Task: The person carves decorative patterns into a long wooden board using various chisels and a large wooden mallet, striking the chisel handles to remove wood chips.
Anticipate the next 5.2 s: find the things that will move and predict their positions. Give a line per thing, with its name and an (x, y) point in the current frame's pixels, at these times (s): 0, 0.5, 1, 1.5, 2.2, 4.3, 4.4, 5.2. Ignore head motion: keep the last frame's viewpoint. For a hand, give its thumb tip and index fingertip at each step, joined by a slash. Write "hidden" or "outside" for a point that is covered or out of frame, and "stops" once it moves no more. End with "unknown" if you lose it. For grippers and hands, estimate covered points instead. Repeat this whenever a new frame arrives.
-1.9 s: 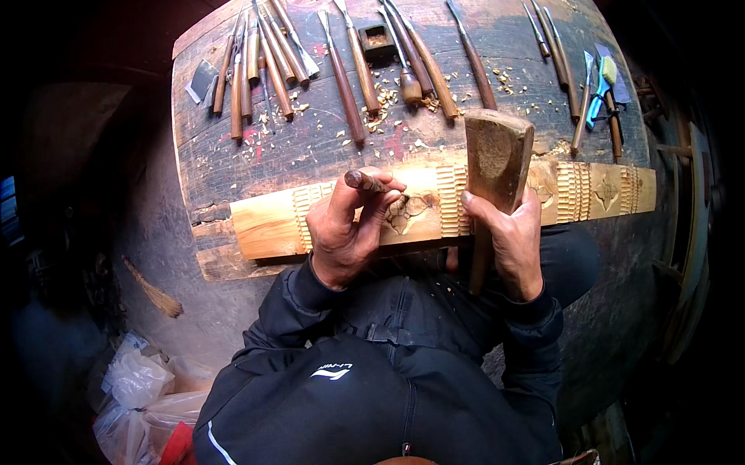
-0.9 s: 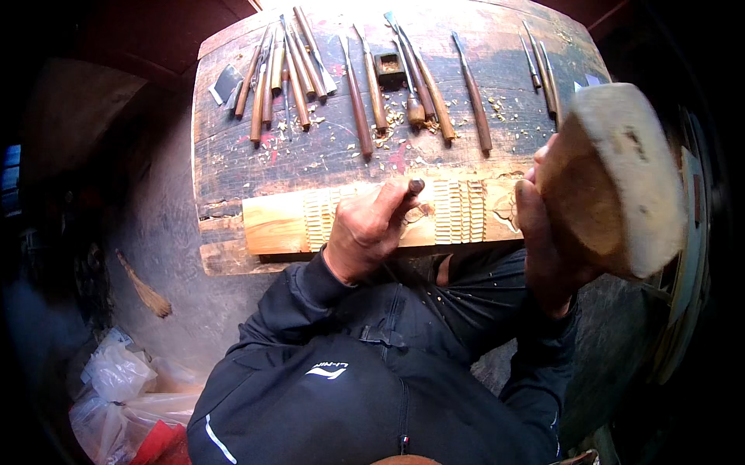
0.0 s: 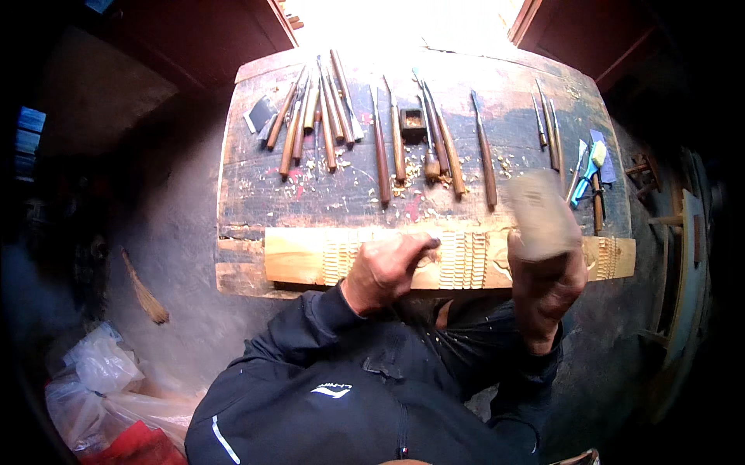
large wooden mallet: (540, 227) (554, 247) (565, 254) (562, 255) (560, 254) (554, 252) stops
short narrow chisel: (431, 243) (463, 152) (474, 144) stops
left hand: (424, 255)/(429, 242) (440, 141)/(452, 135) (407, 102)/(417, 93) (360, 133)/(363, 121) (394, 130)/(389, 128) (311, 138)/(313, 125) (311, 138)/(312, 125) (385, 157)/(390, 145)
right hand: (514, 234)/(549, 197) (533, 254)/(539, 223) (535, 267)/(549, 231) (541, 267)/(550, 232) (536, 263)/(548, 229) (534, 262)/(541, 229) stops

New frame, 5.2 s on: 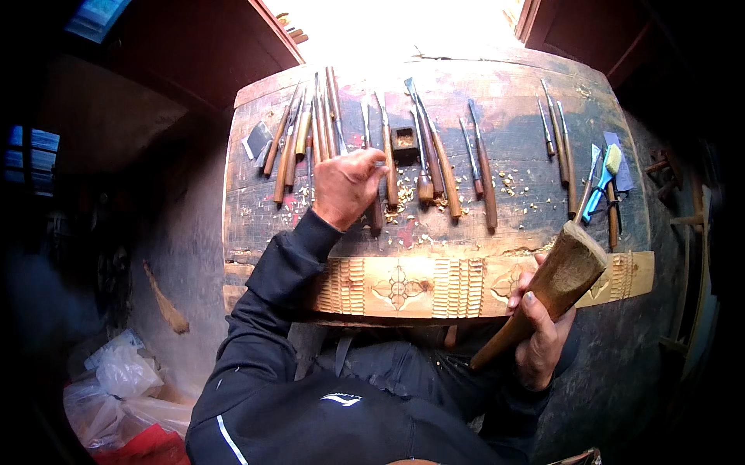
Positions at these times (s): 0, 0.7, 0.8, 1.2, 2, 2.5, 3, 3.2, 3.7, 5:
large wooden mallet: (556, 282) (555, 282) (556, 282) (553, 279) (557, 282) (554, 277) (550, 276) (547, 274) (543, 275) (391, 245)
long chisel with reddish-brown handle: (371, 174) (371, 174) (373, 180) (326, 142) (369, 100) (292, 166) (310, 212) (290, 257) (304, 255) (334, 264)
left hand: (380, 180)/(385, 167) (369, 171)/(378, 166) (368, 171)/(380, 164) (339, 136)/(343, 122) (378, 117)/(379, 99) (342, 173)/(327, 153) (365, 258)/(358, 241) (364, 267)/(359, 257) (370, 271)/(364, 259) (387, 272)/(381, 259)
right hand: (527, 295)/(541, 256) (527, 295)/(541, 256) (527, 293)/(542, 255) (524, 293)/(537, 260) (524, 295)/(539, 258) (523, 293)/(541, 255) (518, 287)/(536, 252) (517, 284)/(534, 251) (514, 283)/(532, 249) (410, 259)/(448, 160)

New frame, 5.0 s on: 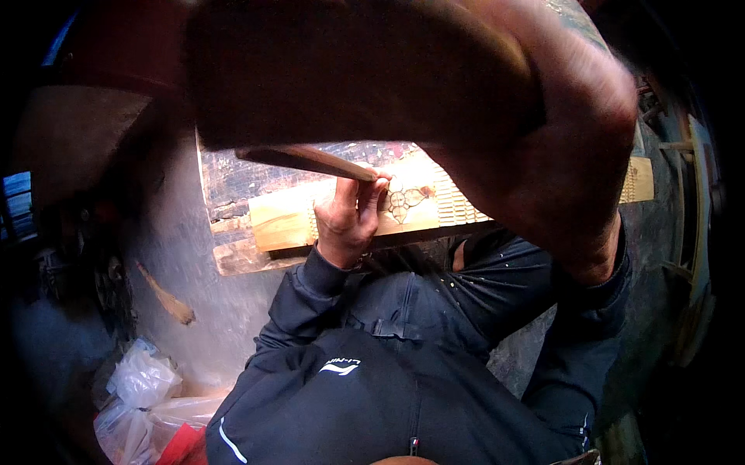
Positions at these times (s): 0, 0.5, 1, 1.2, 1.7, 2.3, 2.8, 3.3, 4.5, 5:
large wooden mallet: (384, 76) (368, 87) outside (408, 116) (560, 35) (525, 89) (511, 86) (381, 49) (304, 76) (289, 53)
long chisel with reddish-brown handle: (320, 162) (367, 157) (386, 149) (391, 158) (293, 162) (303, 159) (302, 155) (336, 139) (355, 146) (336, 149)
left hand: (381, 185)/(372, 171) (389, 180)/(383, 171) (392, 181)/(384, 166) (394, 183)/(387, 167) (358, 170)/(355, 167) (365, 175)/(364, 170) (367, 176)/(366, 170) (383, 179)/(375, 170) (388, 175)/(373, 157) (386, 177)/(372, 167)
right hand: (409, 103)/outside (421, 60)/outside (441, 72)/outside (456, 68)/outside (492, 112)/(526, 28) (476, 150)/(484, 98) (466, 151)/(476, 92) (399, 106)/(377, 10) (318, 43)/outside (285, 17)/outside

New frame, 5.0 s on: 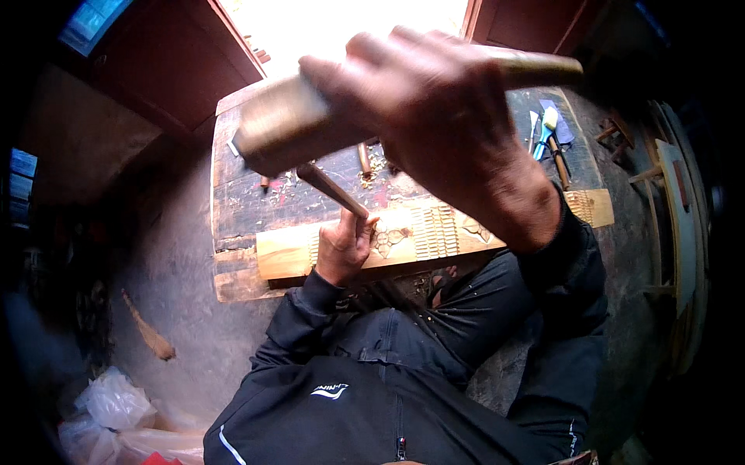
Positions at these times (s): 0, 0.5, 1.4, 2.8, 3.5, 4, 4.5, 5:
large wooden mallet: (338, 114) (432, 47) (328, 156) (373, 162) (541, 177) (540, 182) (538, 182) (535, 178)
long chisel with reddish-brown handle: (338, 194) (319, 207) (305, 233) hidden (303, 204) (305, 205) (316, 202) (395, 187)
left hand: (376, 220)/(365, 210) (366, 220)/(359, 215) (355, 227)/(353, 220) (373, 231)/(375, 221) (352, 219)/(344, 201) (356, 220)/(352, 200) (360, 218)/(363, 199) (373, 214)/(384, 198)
right hand: (337, 93)/(342, 68) (388, 108)/(393, 53) (340, 199)/(320, 123) (311, 220)/(270, 175) (516, 184)/(524, 147) (514, 191)/(524, 157) (511, 196)/(521, 155) (510, 197)/(518, 154)

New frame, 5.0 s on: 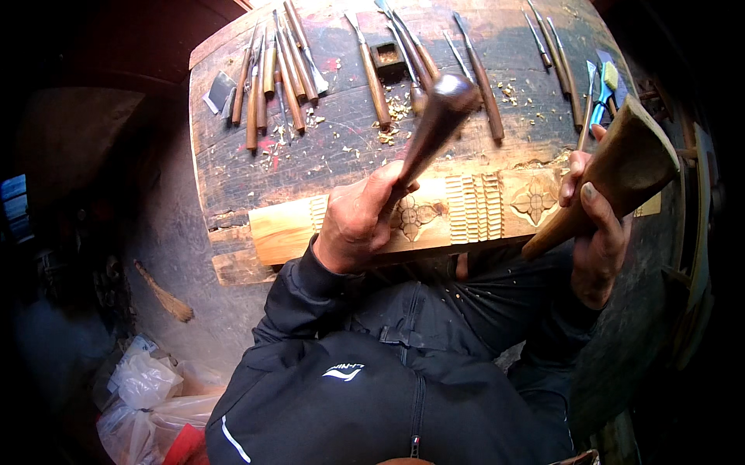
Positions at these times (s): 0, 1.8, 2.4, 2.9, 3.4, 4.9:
large wooden mallet: (613, 172) (671, 324) hidden (703, 288) (694, 278) hidden
long chisel with reddish-brown handle: (421, 151) (505, 218) (496, 205) (486, 267) (493, 257) (487, 208)
left hand: (391, 187)/(407, 168) (527, 256)/(484, 210) (528, 240)/(482, 197) (505, 290)/(483, 273) (518, 291)/(483, 258) (520, 242)/(475, 201)
right hand: (581, 193)/(591, 128) (650, 251)/(693, 218) (682, 248)/(708, 238) unknown

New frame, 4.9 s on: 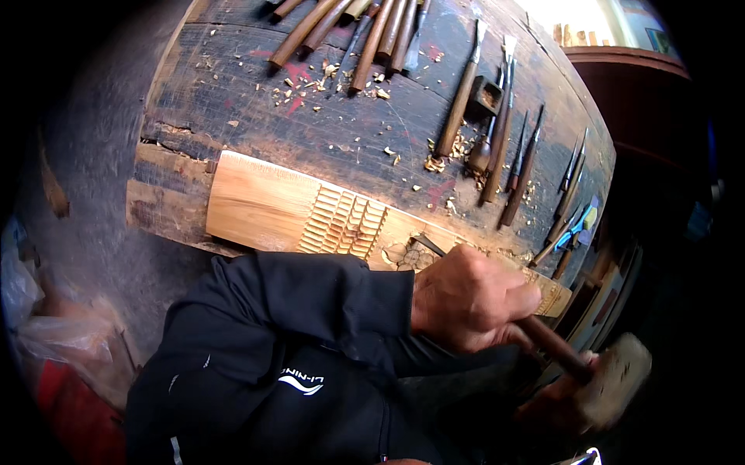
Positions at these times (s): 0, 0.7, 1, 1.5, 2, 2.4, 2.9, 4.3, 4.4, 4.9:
large wooden mallet: (608, 386) (597, 383) (592, 383) (577, 367) (563, 298) (561, 296) (561, 295) hidden hidden (635, 313)
long chisel with reddish-brown handle: (518, 316) (484, 359) (491, 350) (532, 303) (312, 189) (313, 181) (322, 160) (379, 161) (372, 154) (390, 163)
left hand: (530, 351)/(512, 305) (493, 364)/(481, 353) (499, 367)/(486, 344) (501, 303)/(527, 289) (383, 229)/(381, 213) (390, 223)/(383, 210) (393, 218)/(384, 208) (405, 223)/(406, 211) (398, 219)/(397, 207) (404, 221)/(407, 210)
right hand: (588, 358)/(613, 378) (579, 360)/(611, 369) (573, 347)/(612, 356) (545, 351)/(554, 352) (551, 295)/(565, 266) (544, 295)/(561, 264) (546, 295)/(556, 263) (679, 319)/(691, 335) unknown

